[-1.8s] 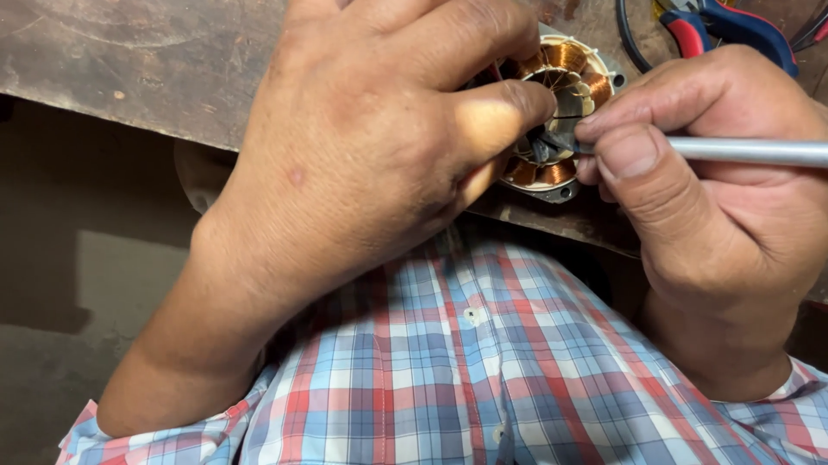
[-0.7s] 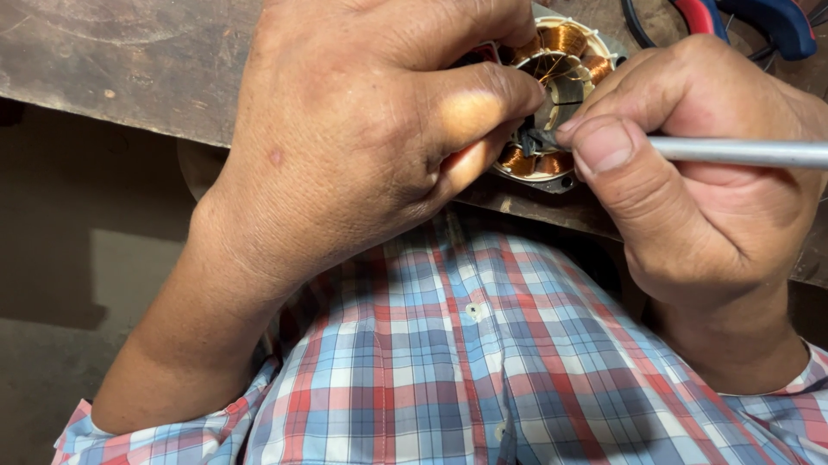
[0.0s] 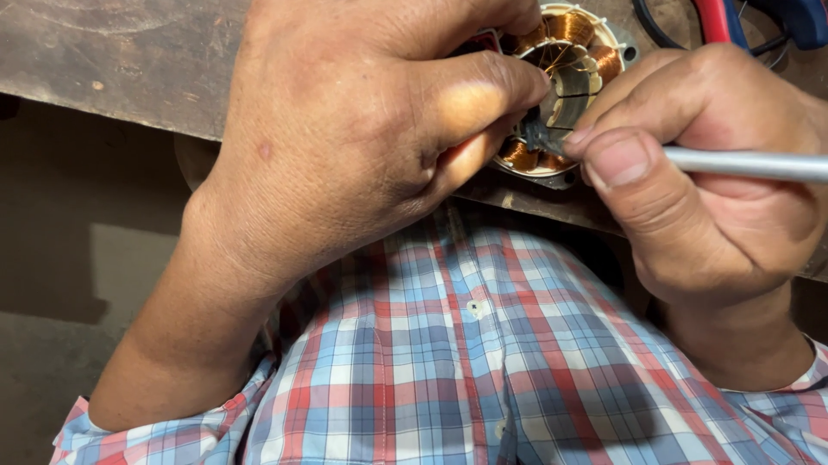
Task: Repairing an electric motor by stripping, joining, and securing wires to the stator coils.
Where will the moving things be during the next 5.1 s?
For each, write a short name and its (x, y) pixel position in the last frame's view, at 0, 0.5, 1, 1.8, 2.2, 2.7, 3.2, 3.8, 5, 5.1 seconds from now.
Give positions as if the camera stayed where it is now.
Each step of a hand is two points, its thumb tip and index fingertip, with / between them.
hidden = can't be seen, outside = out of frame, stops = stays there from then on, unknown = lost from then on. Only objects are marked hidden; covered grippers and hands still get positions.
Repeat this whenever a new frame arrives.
silver craft knife: (705, 161) (706, 167) (710, 145) (685, 123) (682, 129) (674, 142) (651, 154) (649, 154) (671, 145) (675, 142)
bundle of lead wires with black taped splices: (533, 132) (534, 128) (536, 131) (556, 101) (583, 87) (573, 85) (563, 83) (558, 78) (567, 83) (565, 83)
left hand: (522, 85)/(533, 85) (517, 70)/(530, 87) (516, 70)/(526, 85) (543, 73)/(550, 49) (602, 72)/(573, 24) (633, 81)/(584, 94) (586, 129)/(527, 121) (543, 110)/(515, 119) (580, 112)/(541, 100) (573, 115)/(539, 100)
right hand: (599, 134)/(591, 135) (605, 130)/(592, 129) (667, 132)/(638, 109) (586, 86)/(606, 67) (574, 91)/(596, 70) (586, 73)/(597, 86) (576, 99)/(588, 107) (578, 92)/(591, 102) (590, 106)/(599, 85) (584, 109)/(601, 77)

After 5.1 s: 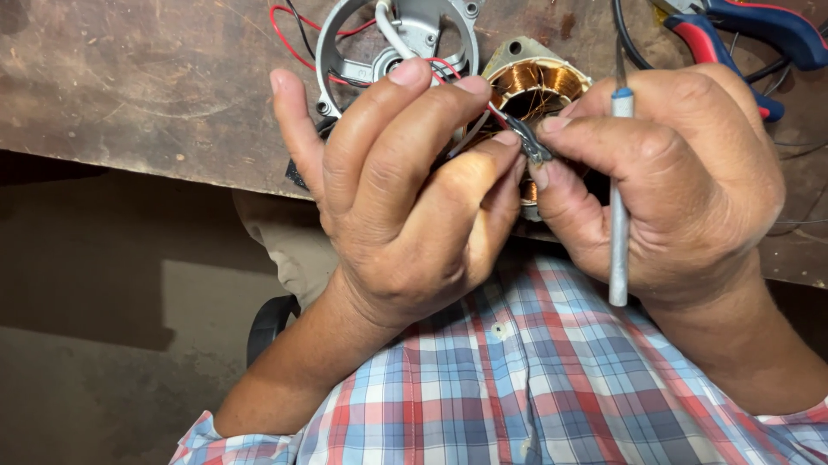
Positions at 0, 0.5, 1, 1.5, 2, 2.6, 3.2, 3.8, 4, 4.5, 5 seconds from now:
silver craft knife: (621, 174) (620, 174) (619, 173) (619, 174) (618, 175) (616, 178) (660, 149) (666, 143) (677, 146) (762, 214) (677, 223)
bundle of lead wires with black taped splices: (523, 134) (522, 133) (520, 135) (520, 134) (520, 133) (517, 135) (535, 113) (536, 110) (521, 123) (522, 151) (494, 125)
left hand: (522, 161)/(504, 148) (495, 159)/(494, 161) (479, 166)/(480, 174) (470, 151)/(473, 167) (464, 145)/(466, 153) (468, 137)/(466, 136) (464, 112)/(465, 114) (507, 57)/(499, 55) (487, 61)/(498, 66) (500, 152)/(494, 136) (463, 174)/(453, 171)
right hand: (542, 153)/(557, 126) (541, 142)/(561, 134) (548, 142)/(566, 141) (546, 146)/(563, 144) (547, 146)/(563, 144) (536, 153)/(553, 144) (568, 127)/(593, 104) (574, 121)/(598, 101) (603, 133)/(623, 79) (674, 186)/(642, 130) (564, 198)/(569, 173)

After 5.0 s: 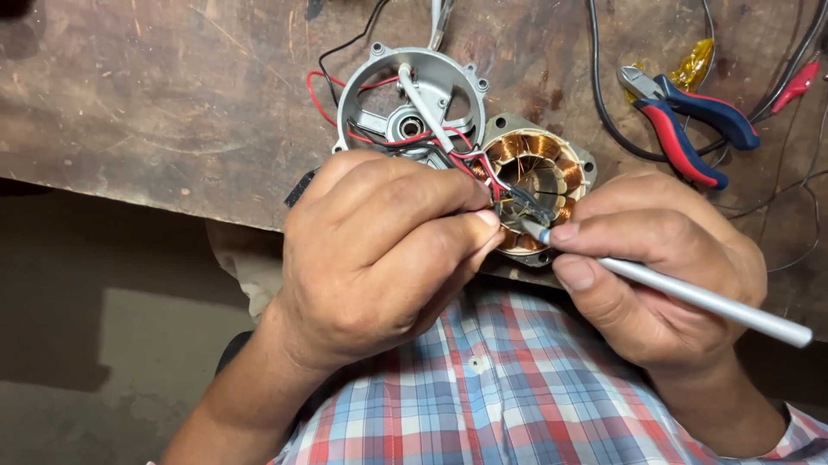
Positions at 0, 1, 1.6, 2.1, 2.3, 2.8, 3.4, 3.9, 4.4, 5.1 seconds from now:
silver craft knife: (657, 280) (649, 272) (654, 277) (643, 279) (640, 277) (647, 278) (664, 275) (637, 246) (596, 244) (600, 256)
bundle of lead wires with black taped splices: (517, 195) (512, 184) (507, 185) (508, 181) (507, 180) (511, 182) (523, 185) (518, 185) (517, 181) (522, 177)
left hand: (492, 235)/(477, 229) (503, 226)/(476, 236) (495, 221)/(474, 230) (493, 214)/(475, 221) (492, 211)/(470, 220) (492, 194)/(487, 188) (504, 176)/(502, 158) (482, 209)/(493, 193) (486, 201)/(472, 196) (484, 197)/(466, 186)
right hand: (563, 253)/(565, 231) (571, 246)/(576, 224) (574, 251)/(580, 232) (564, 244)/(575, 225) (560, 243)/(573, 228) (564, 244)/(580, 228) (588, 239)/(600, 213) (581, 216)/(592, 201) (529, 199)/(555, 186) (532, 209)/(555, 202)

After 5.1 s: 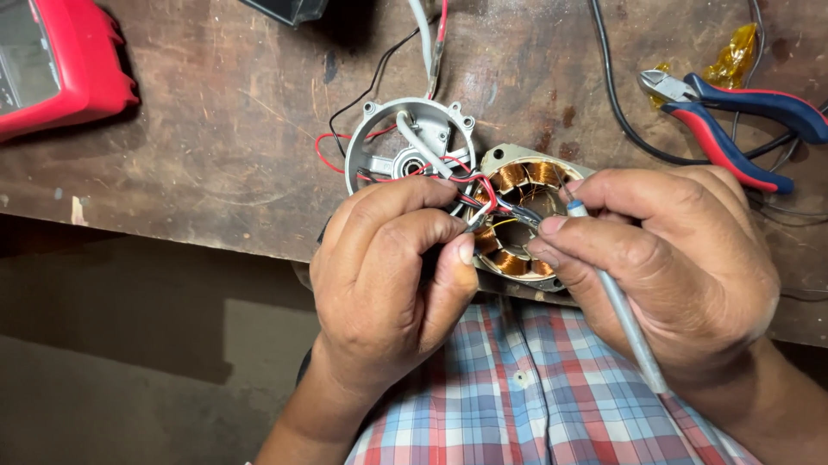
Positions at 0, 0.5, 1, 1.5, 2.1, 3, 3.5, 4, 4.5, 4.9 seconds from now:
silver craft knife: (608, 284) (608, 289) (598, 289) (599, 290) (603, 292) (628, 267) (597, 300) (619, 287) (608, 284) (623, 326)
bundle of lead wires with black taped splices: (512, 211) (516, 218) (515, 223) (512, 223) (514, 222) (516, 224) (494, 221) (517, 226) stops
left hand: (464, 238)/(451, 226) (494, 264)/(491, 247) (502, 257)/(504, 255) (484, 267)/(480, 252) (476, 243)/(473, 243) (479, 251)/(479, 239) (499, 228)/(508, 229) (486, 253)/(487, 254) (491, 265)/(481, 265) (485, 266)/(476, 273)
right hand: (535, 237)/(556, 230) (530, 246)/(552, 229) (531, 272)/(541, 238) (534, 262)/(550, 242) (535, 263)/(554, 241) (568, 216)/(585, 200) (534, 272)/(549, 240) (541, 256)/(558, 226) (541, 248)/(557, 241) (560, 301)/(589, 265)

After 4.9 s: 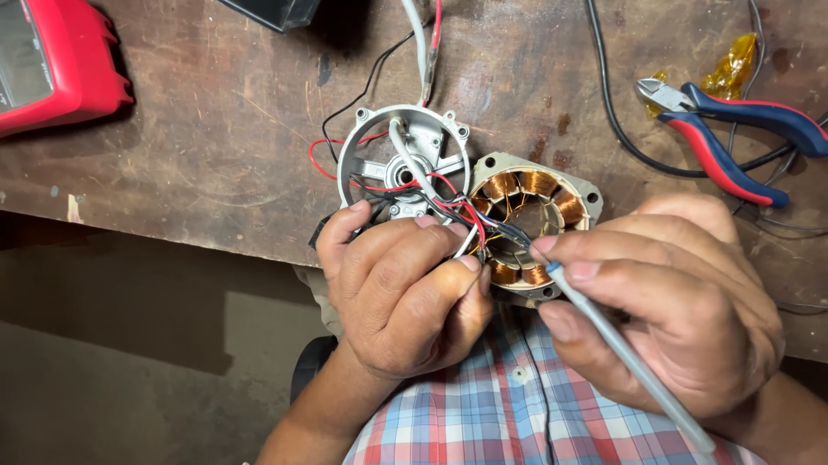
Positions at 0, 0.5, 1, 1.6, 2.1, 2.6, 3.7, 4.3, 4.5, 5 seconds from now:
silver craft knife: (608, 336) (591, 333) (585, 328) (585, 329) (583, 326) (586, 332) (691, 310) (611, 288) (602, 290) (602, 299)
left hand: (474, 270)/(465, 277) (477, 257)/(464, 267) (483, 261)/(467, 267) (481, 261)/(465, 266) (481, 260)/(466, 264) (480, 260)/(467, 265) (478, 254)/(472, 267) (503, 267)/(489, 252) (520, 269)/(495, 256) (457, 242)/(483, 222)
right hand: (547, 308)/(577, 272) (508, 287)/(552, 276) (502, 279)/(543, 273) (500, 283)/(541, 273) (501, 279)/(538, 273) (499, 291)/(543, 276) (603, 304)/(611, 255) (557, 240)/(561, 226) (551, 236)/(554, 228) (536, 247)/(540, 244)

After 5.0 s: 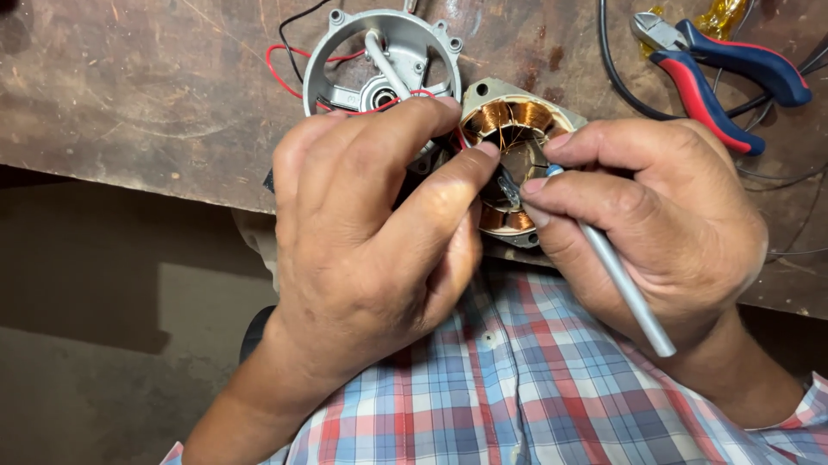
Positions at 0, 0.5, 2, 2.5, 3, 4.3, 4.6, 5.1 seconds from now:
silver craft knife: (599, 243) (602, 245) hidden (819, 342) (603, 303) (720, 281) (700, 280) (681, 278)
bundle of lead wires with black taped splices: (503, 181) (507, 194) (501, 162) hidden hidden (516, 200) (512, 195) (508, 194)
white cloth wad: hidden hidden hidden (693, 253) (549, 213) (533, 209) stops
left hand: (451, 175)/(482, 152) (470, 180)/(499, 152) (614, 112)/(633, 99) (559, 185)/(517, 199) (523, 136)/(516, 136) (519, 218)/(492, 164) (516, 215)/(485, 163) (509, 217)/(473, 168)

